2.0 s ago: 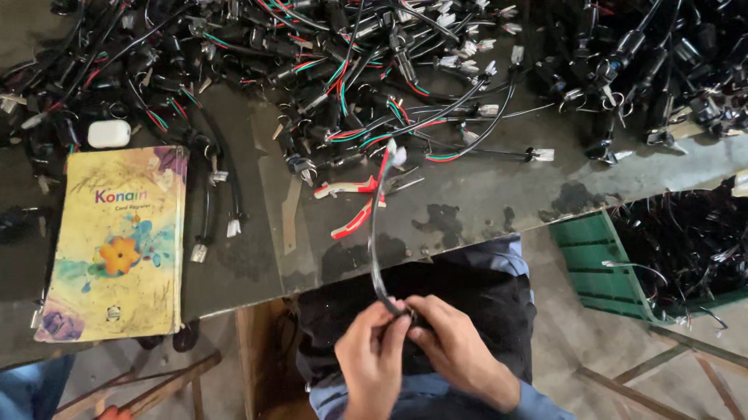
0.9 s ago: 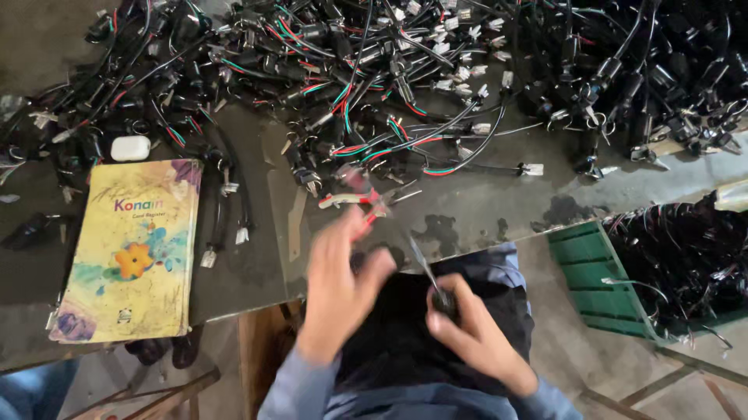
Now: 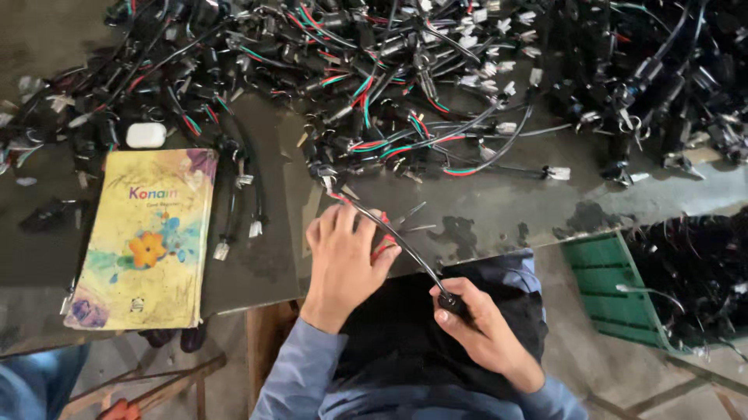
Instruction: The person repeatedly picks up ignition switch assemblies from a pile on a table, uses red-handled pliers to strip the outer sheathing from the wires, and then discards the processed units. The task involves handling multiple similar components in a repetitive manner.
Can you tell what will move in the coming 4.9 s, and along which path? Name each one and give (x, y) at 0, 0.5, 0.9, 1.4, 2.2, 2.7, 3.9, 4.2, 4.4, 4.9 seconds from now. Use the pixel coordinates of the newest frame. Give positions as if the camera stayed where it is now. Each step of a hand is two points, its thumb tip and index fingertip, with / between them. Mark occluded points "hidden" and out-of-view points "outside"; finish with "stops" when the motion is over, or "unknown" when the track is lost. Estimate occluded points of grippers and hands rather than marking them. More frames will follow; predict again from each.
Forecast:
red-handled pliers: (385, 231) (416, 358) (433, 319) (422, 330) (435, 334) (404, 325) (387, 204) stops
black ignition switch with cable: (430, 274) (433, 280) (435, 291) (426, 288) (431, 331) (466, 299) hidden hidden hidden hidden
black ignition switch with cable: (418, 145) (418, 145) (418, 145) (418, 145) (418, 145) (418, 145) (471, 317) (467, 342) (420, 300) (360, 301)
left hand: (393, 248)/(375, 220) (432, 367)/(426, 358) (445, 329)/(439, 313) (427, 341)/(415, 332) (440, 331)/(441, 308) (414, 336)/(405, 314) (450, 336)/(452, 327) (449, 336)/(449, 335) (406, 328)/(416, 335) (361, 322)/(380, 329)
right hand: (432, 312)/(431, 290) (441, 318)/(437, 297) (450, 328)/(438, 295) (446, 320)/(443, 296) (474, 367)/(462, 341) (471, 316)/(472, 287) (496, 299)/(469, 291) (522, 296)/(501, 306) (463, 319)/(458, 311) (406, 346)/(406, 337)

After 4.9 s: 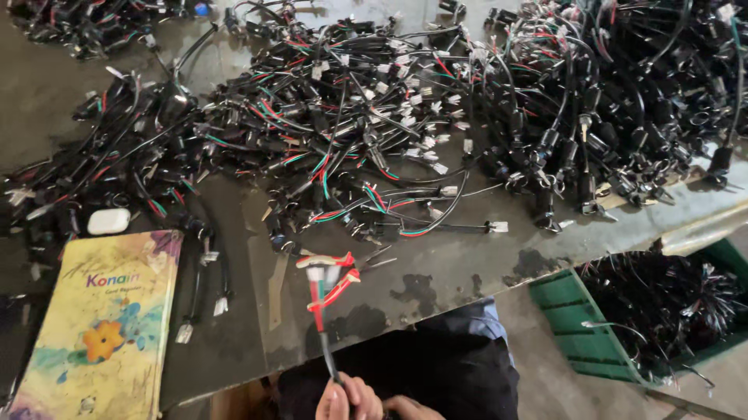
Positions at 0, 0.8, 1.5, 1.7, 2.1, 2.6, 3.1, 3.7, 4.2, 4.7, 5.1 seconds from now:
red-handled pliers: (348, 268) (348, 268) (348, 268) (348, 268) (348, 268) (348, 268) (348, 268) (348, 268) (348, 268) (358, 306) (401, 404)
black ignition switch with cable: (333, 371) (346, 389) (333, 407) (345, 399) (364, 364) (358, 365) (355, 379) (356, 380) (372, 409) (407, 335) (403, 351)
left hand: (337, 394)/(357, 399) (340, 410)/(367, 414) (312, 407)/(342, 416) (296, 373)/(322, 384) (376, 381)/(376, 365) (377, 383)/(365, 357) (387, 399)/(377, 373) (390, 389)/(392, 376) outside/(404, 415) (364, 323)/(352, 308) outside/(410, 402)
right hand: (385, 414)/(385, 405) outside/(388, 404) outside outside/(390, 409) (400, 400)/(394, 381) (396, 401)/(392, 369) (395, 402)/(394, 373) (393, 399)/(399, 379) outside (415, 378)/(414, 352) (420, 397)/(413, 365)

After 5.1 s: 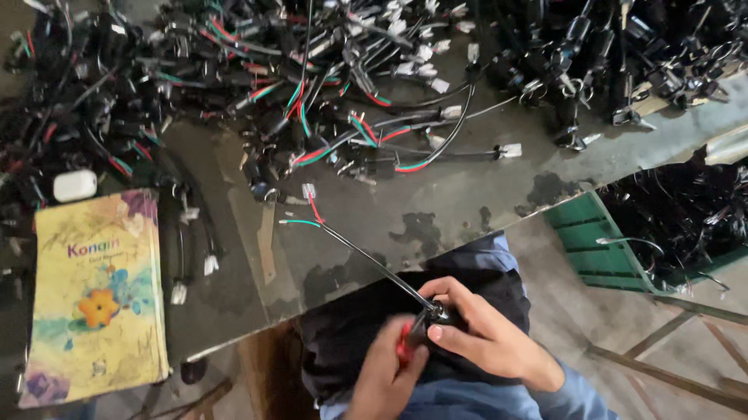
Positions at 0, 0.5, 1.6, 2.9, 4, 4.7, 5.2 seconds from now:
red-handled pliers: (410, 337) (403, 326) (402, 326) (317, 236) stops
black ignition switch with cable: (408, 289) (397, 281) (393, 303) hidden hidden hidden hidden
black ignition switch with cable: (435, 157) (435, 157) (435, 157) (435, 157) (435, 320) (367, 328) (366, 301)
left hand: (427, 352)/(419, 335) (409, 344)/(400, 327) (414, 330)/(399, 317) (299, 186)/(291, 161) (419, 348)/(419, 330) (337, 313)/(362, 317) (388, 314)/(376, 294)
right hand: (429, 332)/(419, 300) (424, 316)/(415, 287) (430, 340)/(428, 316) (415, 340)/(415, 331) (445, 289)/(434, 291) (394, 339)/(400, 309) (398, 328)/(394, 302)

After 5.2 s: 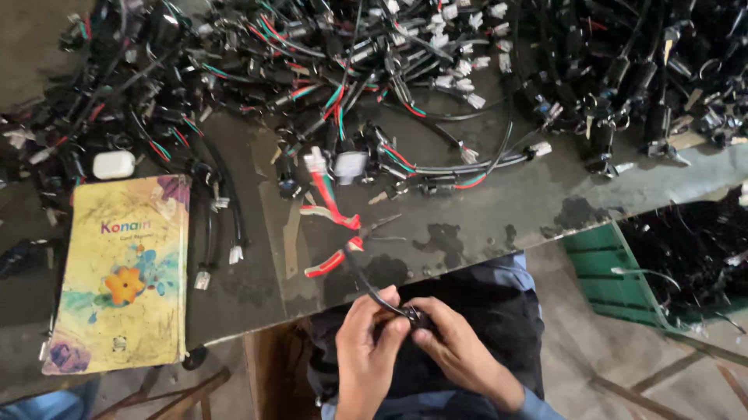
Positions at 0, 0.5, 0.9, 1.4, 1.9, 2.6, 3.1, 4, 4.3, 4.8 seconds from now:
red-handled pliers: (351, 233) (351, 233) (351, 233) (351, 233) (353, 228) (419, 359) (416, 338) (413, 330) (417, 344) (403, 346)
black ignition switch with cable: (383, 303) (389, 305) (395, 315) (408, 316) (443, 289) (441, 307) (421, 301) (403, 295) (403, 338) (410, 314)
left hand: (406, 319)/(395, 298) (407, 328)/(388, 304) (417, 336)/(419, 323) (422, 347)/(426, 335) (384, 268)/(354, 219) (423, 352)/(419, 345) (424, 358)/(416, 338) (425, 343)/(414, 328) (421, 343)/(418, 318) (415, 345)/(403, 334)
right hand: (413, 334)/(411, 308) (410, 342)/(406, 310) (417, 343)/(422, 327) (439, 349)/(428, 325) (454, 330)/(451, 302) (453, 345)/(449, 319) (438, 340)/(433, 303) (430, 328)/(431, 301) (439, 371)/(435, 351) (433, 346)/(437, 322)

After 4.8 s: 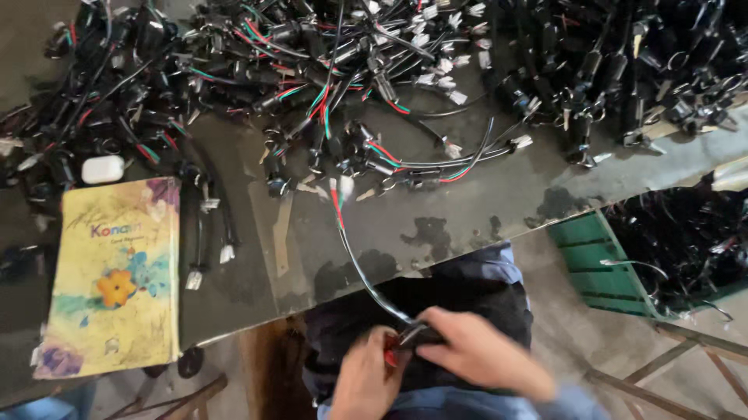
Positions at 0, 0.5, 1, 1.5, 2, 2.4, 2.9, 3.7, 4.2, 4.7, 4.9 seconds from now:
red-handled pliers: (395, 346) (331, 207) (331, 207) (331, 207) (331, 207) (331, 207) (331, 207) (331, 207) (331, 207) (351, 300) (403, 333)
black ignition switch with cable: (452, 177) (452, 177) (455, 197) (438, 333) (446, 329) (371, 331) (375, 311) (371, 309) (391, 299) (422, 286) (418, 285)
left hand: (407, 346)/(395, 335) (431, 218)/(425, 181) (453, 219)/(437, 205) (424, 347)/(432, 347) (433, 341)/(433, 343) (337, 324)/(365, 326) (401, 318)/(386, 298) (400, 317)/(401, 305) (415, 327)/(400, 293) (367, 315)/(358, 304) (418, 343)/(410, 328)
right hand: (422, 345)/(426, 320) (403, 354)/(406, 332) (439, 310)/(440, 288) (440, 348)/(423, 320) (478, 275)/(464, 287) (402, 348)/(402, 330) (408, 332)/(405, 307) (401, 326)/(409, 309) (426, 328)/(411, 313) (430, 316)/(427, 291) (435, 326)/(424, 290)

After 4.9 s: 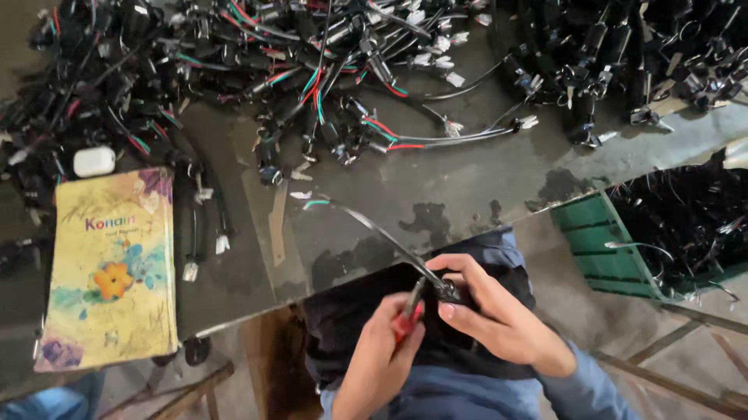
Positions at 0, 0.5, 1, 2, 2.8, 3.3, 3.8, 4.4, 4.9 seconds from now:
red-handled pliers: (407, 317) (404, 313) (404, 311) (392, 309) (335, 227) stops
black ignition switch with cable: (423, 270) (405, 267) (403, 261) (453, 264) hidden hidden hidden hidden hidden
black ignition switch with cable: (404, 138) (404, 138) (404, 138) (404, 138) (445, 254) (430, 299) (371, 304) (367, 286) (377, 297)
left hand: (421, 328)/(414, 312) (409, 329)/(399, 312) (412, 322)/(399, 307) (402, 311)/(385, 299) (399, 289)/(401, 276) (420, 314)/(421, 321) (304, 296)/(339, 307) (386, 296)/(374, 278) (395, 314)/(374, 281)
right hand: (440, 312)/(429, 274) (426, 304)/(419, 271) (429, 292)/(428, 261) (465, 273)/(465, 255) (481, 276)/(467, 249) (464, 254)/(448, 272) (400, 323)/(399, 313) (402, 311)/(398, 287) (399, 328)/(392, 301)

